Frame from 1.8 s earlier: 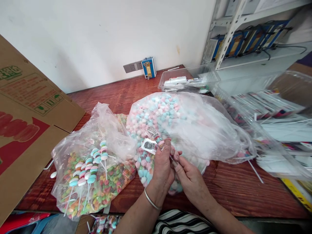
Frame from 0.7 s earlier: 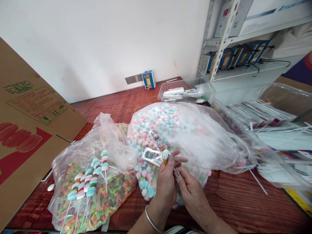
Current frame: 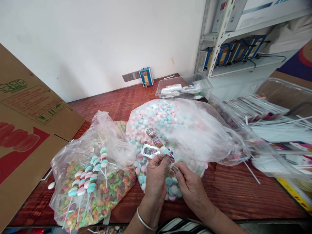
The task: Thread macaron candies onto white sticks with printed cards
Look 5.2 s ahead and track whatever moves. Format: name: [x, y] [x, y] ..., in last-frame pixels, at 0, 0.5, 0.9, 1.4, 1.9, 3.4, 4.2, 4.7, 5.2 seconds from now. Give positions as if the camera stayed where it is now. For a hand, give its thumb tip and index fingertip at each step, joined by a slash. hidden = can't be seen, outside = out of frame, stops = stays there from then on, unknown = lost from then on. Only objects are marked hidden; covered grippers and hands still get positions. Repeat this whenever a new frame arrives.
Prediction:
wrapped macaron candy skewer: [158, 142] [157, 144] [154, 148] [161, 161] [168, 153] [163, 162] [167, 162] [175, 160] [172, 159]
gold twist tie: hidden hidden hidden hidden hidden [222, 176] [213, 178] [189, 188] [182, 182]
left hand: [170, 156]/[171, 156] [167, 155]/[167, 151] [168, 156]/[167, 154] [172, 173]/[174, 173] [174, 169]/[175, 164] [170, 178]/[168, 176] [174, 180]/[173, 179] [182, 177]/[182, 177] [176, 171]/[178, 173]
right hand: [175, 169]/[172, 173] [175, 167]/[172, 172] [173, 163]/[172, 159] [170, 175]/[175, 183] [178, 171]/[174, 175] [223, 177]/[220, 177] [219, 169]/[216, 172] [201, 204]/[189, 200] [187, 187]/[190, 194]

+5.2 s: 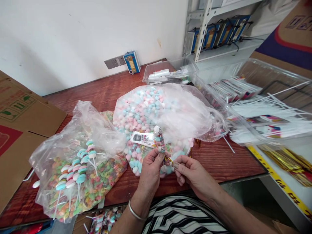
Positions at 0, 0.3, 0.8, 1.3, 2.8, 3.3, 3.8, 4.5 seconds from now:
wrapped macaron candy skewer: [160, 141] [165, 142] [173, 142] [166, 140] hidden [102, 208] hidden hidden
gold twist tie: [170, 160] [161, 154] [162, 146] [163, 151] hidden hidden hidden hidden
printed clear candy wrapper: [147, 139] [147, 139] [147, 139] [147, 139] [147, 139] [147, 139] [146, 140] [132, 146]
left hand: [164, 151]/[166, 153] [162, 150]/[165, 153] [160, 153]/[161, 145] [164, 149]/[163, 151] unknown
right hand: [173, 163]/[176, 169] [170, 162]/[170, 167] [167, 153]/[171, 159] [167, 151]/[168, 153] unknown

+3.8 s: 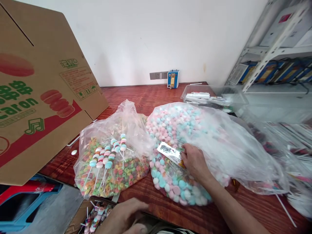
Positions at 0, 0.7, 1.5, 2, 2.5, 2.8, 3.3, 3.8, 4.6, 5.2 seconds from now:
printed clear candy wrapper: [172, 154] [165, 156] [164, 158] [168, 160] [166, 162] [162, 160] [140, 172] [77, 219] [62, 212] [85, 162]
macaron candy skewer: [96, 157] [96, 157] [96, 157] [96, 157] [96, 157] [96, 157] [96, 157] [96, 157] [103, 162] [110, 166]
left hand: [144, 230]/[152, 211] [169, 152]/[171, 151] [162, 153]/[159, 152] [167, 154]/[162, 154] [167, 155]/[163, 154] [159, 152]/[161, 152] [132, 161]/[135, 164] [63, 206]/[66, 212] [48, 201]/[56, 206] [65, 161]/[75, 163]
right hand: [184, 152]/[182, 150] [181, 155]/[181, 153] [182, 160]/[185, 155] [181, 157]/[175, 156] [184, 159]/[179, 167] [193, 163]/[182, 163] [169, 161]/[162, 155] [114, 157]/[114, 162] unknown

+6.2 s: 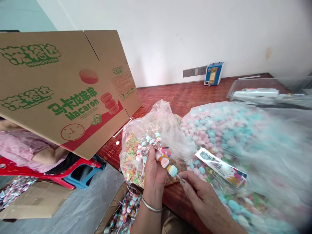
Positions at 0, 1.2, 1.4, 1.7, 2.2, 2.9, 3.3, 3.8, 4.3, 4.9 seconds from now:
printed clear candy wrapper: [155, 151] [165, 155] [169, 156] [176, 159] [182, 155] [186, 155] [186, 156] [191, 154] stops
macaron candy skewer: [165, 162] [195, 171] [197, 173] [201, 179] [199, 179] [200, 177] [200, 176] [206, 175] [204, 175] [207, 174]
left hand: [150, 144]/[156, 146] [162, 146]/[161, 149] unknown
right hand: [182, 180]/[178, 185] [226, 204]/[216, 193] [230, 206]/[221, 195] [231, 200]/[226, 213] [224, 204]/[221, 213] [225, 202]/[219, 207] [227, 207]/[218, 198] [236, 196]/[229, 207] [226, 203]/[219, 197] [230, 195]/[228, 208]

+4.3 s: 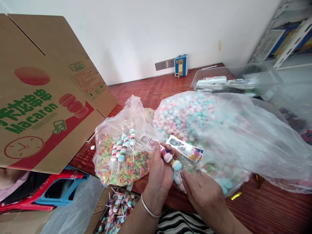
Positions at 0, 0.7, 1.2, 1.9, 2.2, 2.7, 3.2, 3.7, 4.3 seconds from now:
printed clear candy wrapper: [156, 146] [156, 144] [160, 145] [159, 144] [158, 144] [163, 144] [158, 142] [163, 142] [161, 143]
macaron candy skewer: [170, 159] [172, 158] [173, 159] [172, 159] [173, 159] [174, 159] [172, 158] [175, 156] [176, 158]
left hand: [158, 141]/[165, 147] [161, 141]/[162, 140] [164, 141]/[166, 146] [159, 136]/[163, 139] [157, 138]/[165, 142] [167, 140]/[171, 147] [161, 138]/[169, 145] [168, 143]/[176, 150] [160, 136]/[166, 139]
right hand: [183, 178]/[179, 175] [184, 171]/[183, 181] [186, 173]/[185, 184] [183, 171]/[182, 179] [189, 177]/[185, 171] [185, 175]/[183, 181] [185, 177]/[185, 185] [186, 168]/[183, 177] [191, 168]/[187, 180]

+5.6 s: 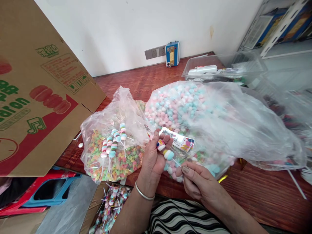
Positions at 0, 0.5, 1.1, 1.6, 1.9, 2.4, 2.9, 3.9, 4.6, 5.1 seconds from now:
macaron candy skewer: [163, 148] [165, 147] [166, 147] [165, 146] [164, 149] [167, 154] [168, 151] [168, 148] [169, 150] [170, 147]
left hand: [158, 132]/[158, 130] [159, 132]/[165, 132] [158, 130]/[163, 128] [160, 132]/[166, 133] [150, 127]/[153, 125] [145, 130]/[156, 131] [154, 131]/[161, 131] [155, 131]/[166, 130] [155, 131]/[160, 131] [167, 133]/[168, 131]
right hand: [183, 166]/[179, 176] [183, 165]/[180, 175] [182, 164]/[178, 174] [180, 162]/[178, 173] [181, 168]/[176, 175] [183, 162]/[184, 174] [184, 165]/[181, 169] [184, 158]/[183, 168] [186, 165]/[183, 169] [185, 163]/[183, 167]

